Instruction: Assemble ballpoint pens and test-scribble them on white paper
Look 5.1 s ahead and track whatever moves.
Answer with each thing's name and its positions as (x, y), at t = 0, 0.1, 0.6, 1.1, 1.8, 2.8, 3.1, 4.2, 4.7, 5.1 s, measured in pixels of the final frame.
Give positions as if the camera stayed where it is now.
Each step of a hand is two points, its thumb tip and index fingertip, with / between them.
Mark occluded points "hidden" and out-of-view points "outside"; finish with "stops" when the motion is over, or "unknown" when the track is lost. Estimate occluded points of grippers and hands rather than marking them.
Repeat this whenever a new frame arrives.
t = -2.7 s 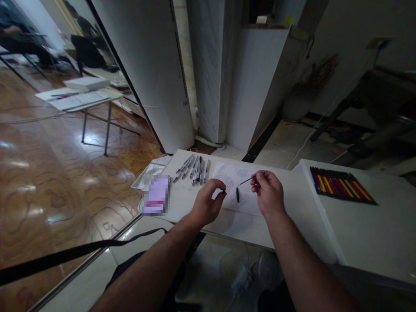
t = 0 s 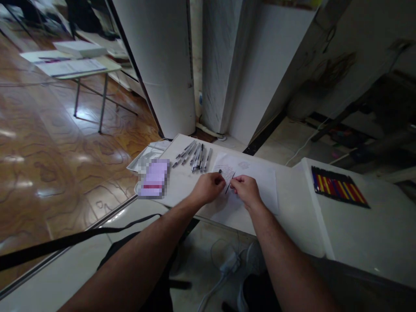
black pen barrel: (219, 174) (218, 175) (223, 179) (222, 179) (221, 178) (218, 184) stops
left hand: (223, 183)/(223, 184) (217, 179)/(218, 180) (220, 186)/(221, 181) (220, 186)/(221, 181) (217, 184)/(219, 181) (210, 185)/(214, 181) stops
right hand: (231, 181)/(231, 183) (234, 180)/(233, 181) (245, 180)/(244, 181) (245, 181)/(244, 182) (245, 182)/(245, 183) (256, 195)/(259, 186) (255, 193)/(258, 183) (254, 194)/(255, 186) stops

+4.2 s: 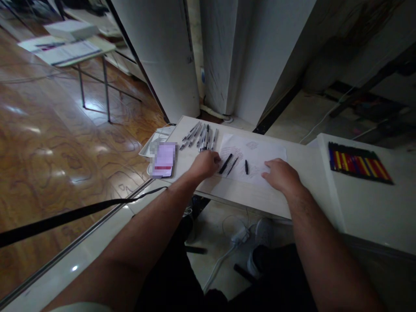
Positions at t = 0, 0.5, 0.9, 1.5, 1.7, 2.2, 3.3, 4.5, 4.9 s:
thin ink refill: (232, 166) (232, 166) (232, 166) (232, 166) (232, 166) (232, 166) (232, 166) (232, 166) (242, 165)
right hand: (263, 173)/(264, 165) (263, 174)/(264, 165) (263, 174)/(264, 166) (264, 172)/(266, 162) (264, 168)/(267, 160) (254, 172)/(253, 163) (243, 174)/(242, 170) (244, 172)/(243, 163) (239, 176)/(239, 168)

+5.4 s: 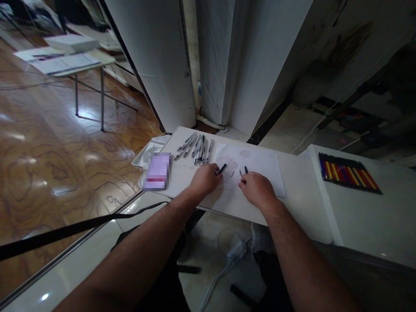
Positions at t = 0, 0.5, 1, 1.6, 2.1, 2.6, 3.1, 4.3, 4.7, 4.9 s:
thin ink refill: (241, 175) (242, 175) (239, 176) (250, 167) (254, 159) (245, 164) (243, 164) stops
left hand: (221, 175)/(219, 172) (219, 177)/(219, 171) (218, 173)/(219, 170) (221, 169)/(223, 168) (225, 170)/(229, 167) (226, 171)/(230, 167) (226, 171)/(229, 166) (226, 169)/(228, 169) stops
right hand: (240, 182)/(242, 183) (245, 179)/(243, 177) (245, 180)/(243, 177) (248, 166)/(248, 170) (255, 159)/(256, 159) (246, 162)/(247, 156) (243, 165)/(246, 163) (243, 164)/(246, 166) stops

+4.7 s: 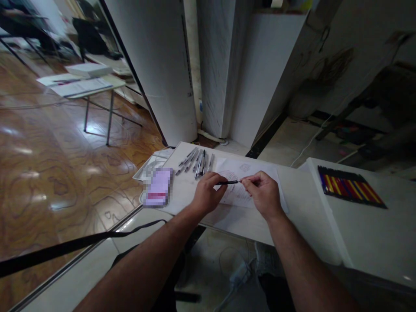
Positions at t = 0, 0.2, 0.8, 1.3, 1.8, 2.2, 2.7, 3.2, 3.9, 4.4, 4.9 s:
thin ink refill: (240, 181) (240, 181) (241, 181) (237, 173) (230, 166) (231, 166) (232, 167) (234, 170) (238, 176) stops
right hand: (242, 179)/(246, 182) (242, 180)/(245, 182) (241, 180)/(242, 180) (240, 183)/(240, 177) (236, 193)/(232, 189) (238, 192)/(237, 194) (241, 193)/(240, 195) (242, 184)/(239, 181) (244, 174)/(245, 175) (245, 174)/(245, 174) (255, 169)/(257, 171)

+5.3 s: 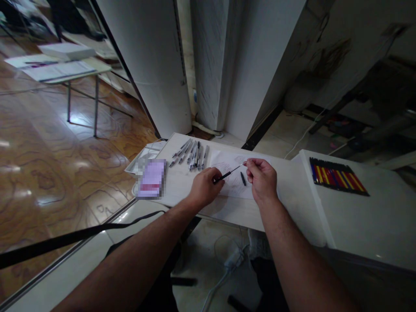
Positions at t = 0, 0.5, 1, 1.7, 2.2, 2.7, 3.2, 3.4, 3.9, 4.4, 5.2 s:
thin ink refill: (235, 169) (234, 169) (234, 169) (234, 169) (231, 164) (231, 162) (230, 162) (231, 163) stops
short black pen tip section: (244, 179) (244, 179) (244, 179) (244, 179) (244, 179) (243, 177) (239, 165) (239, 165) (234, 166) (234, 166) (247, 162)
right hand: (248, 160)/(249, 161) (240, 164)/(242, 165) (238, 166)/(239, 166) (238, 166)/(238, 165) (243, 173)/(243, 172) (243, 180)/(242, 176) (235, 167)/(237, 166) (234, 168)/(236, 166) (232, 169)/(234, 168) (232, 169)/(234, 168) (247, 163)/(251, 159)

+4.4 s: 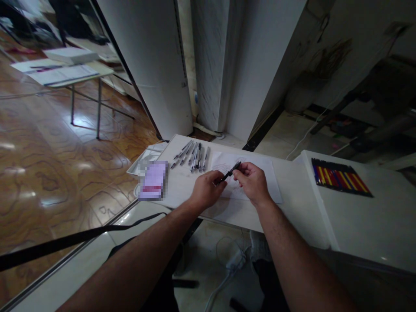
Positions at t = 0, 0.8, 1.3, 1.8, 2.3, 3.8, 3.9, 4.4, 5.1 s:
thin ink refill: (235, 166) (235, 165) (235, 165) (236, 172) (235, 176) hidden hidden hidden hidden
short black pen tip section: (235, 168) (248, 164) (240, 171) (241, 173) (239, 176) (240, 178) (240, 178) (241, 178) (242, 180)
right hand: (233, 170)/(235, 170) (248, 164)/(252, 160) (237, 171)/(240, 168) (237, 167)/(238, 169) (234, 171)/(235, 174) (233, 173)/(235, 175) (233, 174)/(235, 174) (234, 173)/(236, 176) (234, 174)/(236, 177)

